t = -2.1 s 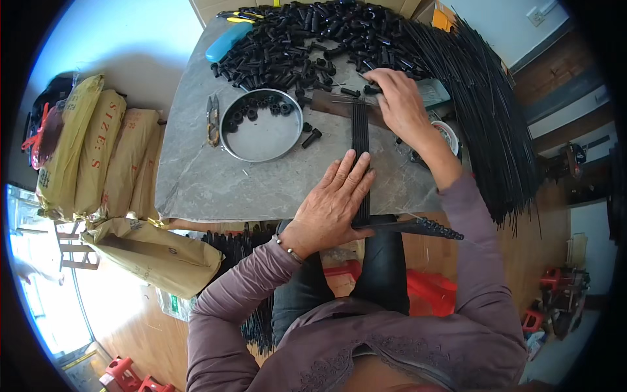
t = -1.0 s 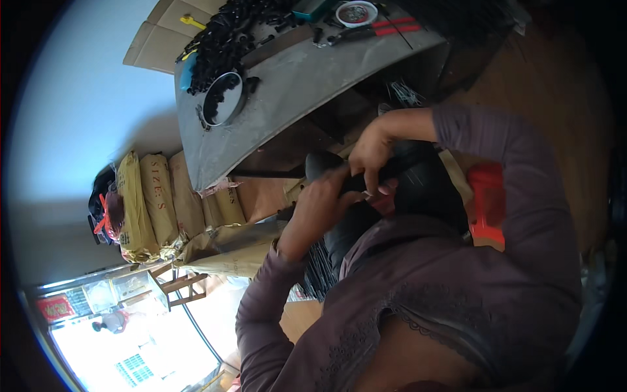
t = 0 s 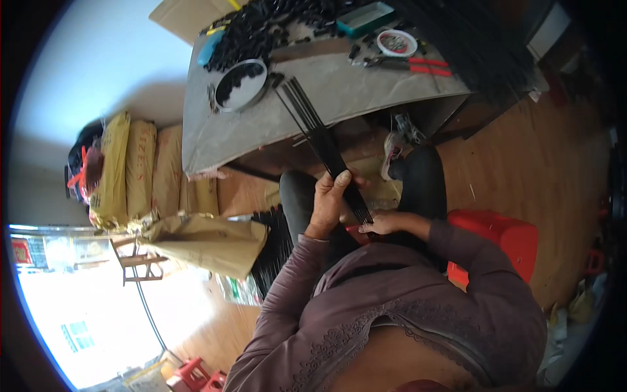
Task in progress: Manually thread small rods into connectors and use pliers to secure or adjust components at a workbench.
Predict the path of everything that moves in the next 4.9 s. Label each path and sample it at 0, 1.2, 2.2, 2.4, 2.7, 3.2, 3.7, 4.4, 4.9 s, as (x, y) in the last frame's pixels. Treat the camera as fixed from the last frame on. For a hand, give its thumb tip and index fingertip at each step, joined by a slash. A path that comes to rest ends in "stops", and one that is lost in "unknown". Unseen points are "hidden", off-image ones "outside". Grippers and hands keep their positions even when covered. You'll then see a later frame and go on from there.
bundle of black umbrella ribs: (331, 159) (364, 200) (371, 181) (372, 175) (374, 181) (370, 187) (375, 189) (368, 209) (365, 203)
black plastic connector: hidden hidden hidden hidden (304, 23) (315, 61) (328, 115) (307, 145) (311, 146)
left hand: (348, 173)/(354, 172) (357, 159)/(361, 141) (285, 21)/(283, 22) (290, 18)/(286, 17) (303, 30)/(302, 28) (307, 45)/(306, 42) (332, 128)/(333, 120) (328, 143)/(330, 136) (331, 143)/(336, 135)
right hand: (358, 232)/(364, 229) (398, 141)/(392, 140) (364, 165)/(351, 165) (364, 160)/(351, 161) (364, 163)/(349, 166) (364, 172)/(348, 176) (367, 167)/(356, 165) (355, 172)/(343, 172) (359, 171)/(348, 173)

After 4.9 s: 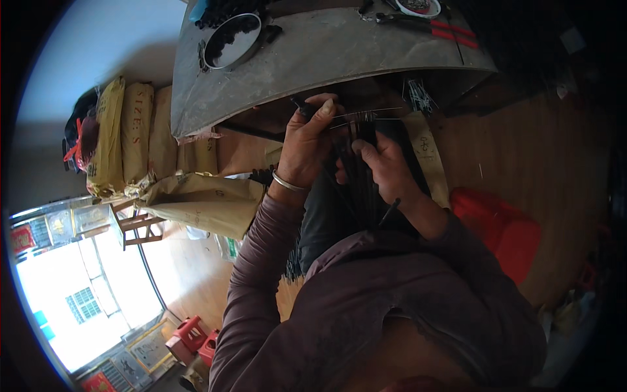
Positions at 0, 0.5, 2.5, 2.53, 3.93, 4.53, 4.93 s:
bundle of black umbrella ribs: (362, 176) (357, 172) (353, 171) (354, 170) (352, 185) stops
black plastic connector: (304, 107) (298, 109) (293, 116) (297, 118) (308, 130) (312, 133) (307, 140)
left hand: (327, 105)/(333, 96) (323, 106)/(325, 95) (324, 111)/(326, 101) (326, 118)/(329, 109) (331, 135)/(333, 123) (332, 137)/(336, 126) (333, 139)/(332, 131)
right hand: (358, 139)/(345, 140) (352, 142)/(342, 141) (347, 141)/(340, 139) (347, 141)/(340, 141) (341, 159)/(338, 165) (343, 161)/(340, 169) (338, 166)/(340, 167)

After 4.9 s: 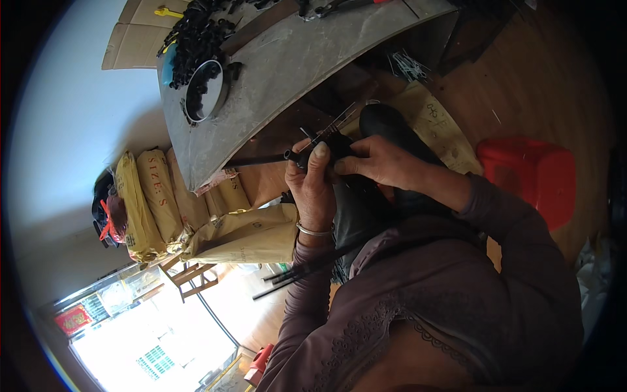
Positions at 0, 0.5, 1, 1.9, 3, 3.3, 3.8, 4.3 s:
bundle of black umbrella ribs: (359, 184) (346, 183) (360, 182) (355, 188) (351, 190) (351, 189) (350, 187) (354, 180)
black plastic connector: (297, 158) (291, 150) (301, 100) (295, 107) (295, 111) (296, 112) (296, 117) (301, 118)
left hand: (320, 147)/(318, 140) (300, 140)/(310, 131) (294, 102)/(320, 97) (289, 111)/(299, 85) (285, 113)/(297, 87) (288, 113)/(299, 94) (282, 117)/(298, 102) (320, 144)/(310, 124)
right hand: (337, 170)/(342, 170) (330, 157)/(324, 136) (330, 154)/(329, 145) (327, 147)/(329, 143) (324, 144)/(326, 141) (324, 145)/(326, 141) (323, 147)/(322, 144) (332, 154)/(331, 147)

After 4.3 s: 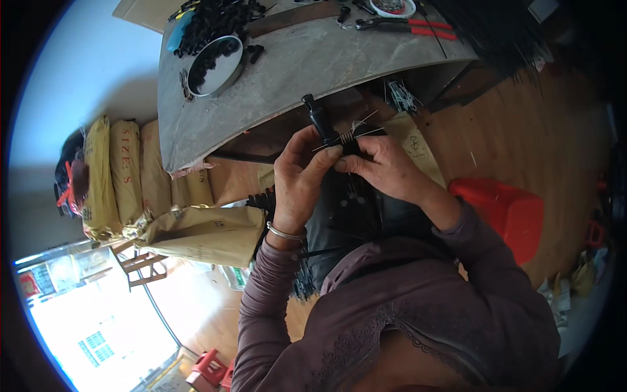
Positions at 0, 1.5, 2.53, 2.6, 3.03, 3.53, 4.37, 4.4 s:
bundle of black umbrella ribs: (359, 192) (383, 187) (346, 181) (346, 179) (350, 166) (362, 148) (331, 151) (329, 151)
black plastic connector: (318, 118) (345, 100) (327, 113) (324, 111) (337, 101) (351, 88) (326, 94) (323, 95)
left hand: (335, 149)/(326, 127) (356, 206)/(327, 131) (350, 154)/(335, 132) (345, 151)/(331, 129) (354, 128)/(343, 116) (375, 114)/(364, 102) (338, 118)/(341, 109) (335, 119)/(339, 109)
right hand: (340, 161)/(339, 154) (352, 145)/(343, 144) (347, 162)/(349, 163) (346, 165)/(349, 164) (345, 158)/(352, 159) (362, 144)/(362, 143) (344, 140)/(347, 142) (341, 141)/(344, 141)

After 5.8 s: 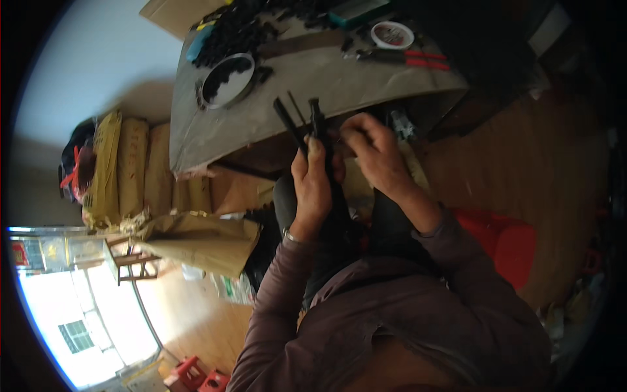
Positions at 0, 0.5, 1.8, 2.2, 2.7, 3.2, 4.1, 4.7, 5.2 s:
bundle of black umbrella ribs: (323, 176) (319, 177) (305, 188) (309, 184) (322, 180) (297, 198) (305, 191) (312, 187) (304, 186)
black plastic connector: (317, 118) (304, 130) (287, 133) (294, 127) (310, 131) (282, 145) (298, 143) (304, 138) (292, 135)
red-handled pliers: (402, 58) (398, 57) (358, 153) (373, 189) (386, 191) (358, 193) (372, 199) (381, 192) (379, 163)
left hand: (311, 137)/(335, 137) (308, 147)/(323, 141) (287, 148)/(311, 155) (298, 145)/(316, 155) (310, 146)/(326, 153) (270, 166)/(307, 166) (283, 162)/(321, 166) (289, 153)/(327, 161) (287, 152)/(320, 159)
right hand: (343, 132)/(340, 136) (409, 64)/(415, 59) (386, 160)/(385, 145) (392, 212)/(387, 200) (399, 203)/(396, 202) (384, 230)/(377, 212) (380, 216)/(379, 223) (380, 214)/(401, 221) (411, 170)/(414, 151)

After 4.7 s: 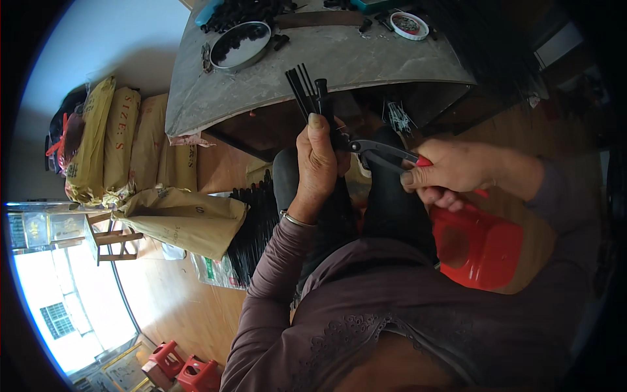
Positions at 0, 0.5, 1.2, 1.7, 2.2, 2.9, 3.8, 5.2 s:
bundle of black umbrella ribs: (327, 152) (317, 151) (327, 152) (329, 151) (324, 156) (324, 158) (325, 157) (313, 147)
black plastic connector: (324, 101) (311, 97) (322, 96) (322, 94) (317, 102) (323, 104) (326, 102) (302, 94)
red-handled pliers: (402, 160) (401, 132) (396, 145) (391, 148) (391, 154) (391, 181) (391, 161) (390, 138)
left hand: (309, 113)/(343, 129) (306, 112)/(336, 126) (337, 106)/(341, 124) (326, 105)/(347, 123) (302, 113)/(338, 126) (319, 119)/(342, 132) (318, 115)/(346, 131) (299, 98)/(325, 115)
right hand: (397, 184)/(415, 195) (427, 145)/(435, 125) (413, 156)/(421, 137) (406, 179)/(399, 166) (405, 189)/(401, 179) (418, 193)/(407, 203) (416, 199)/(409, 190) (401, 142)/(404, 130)

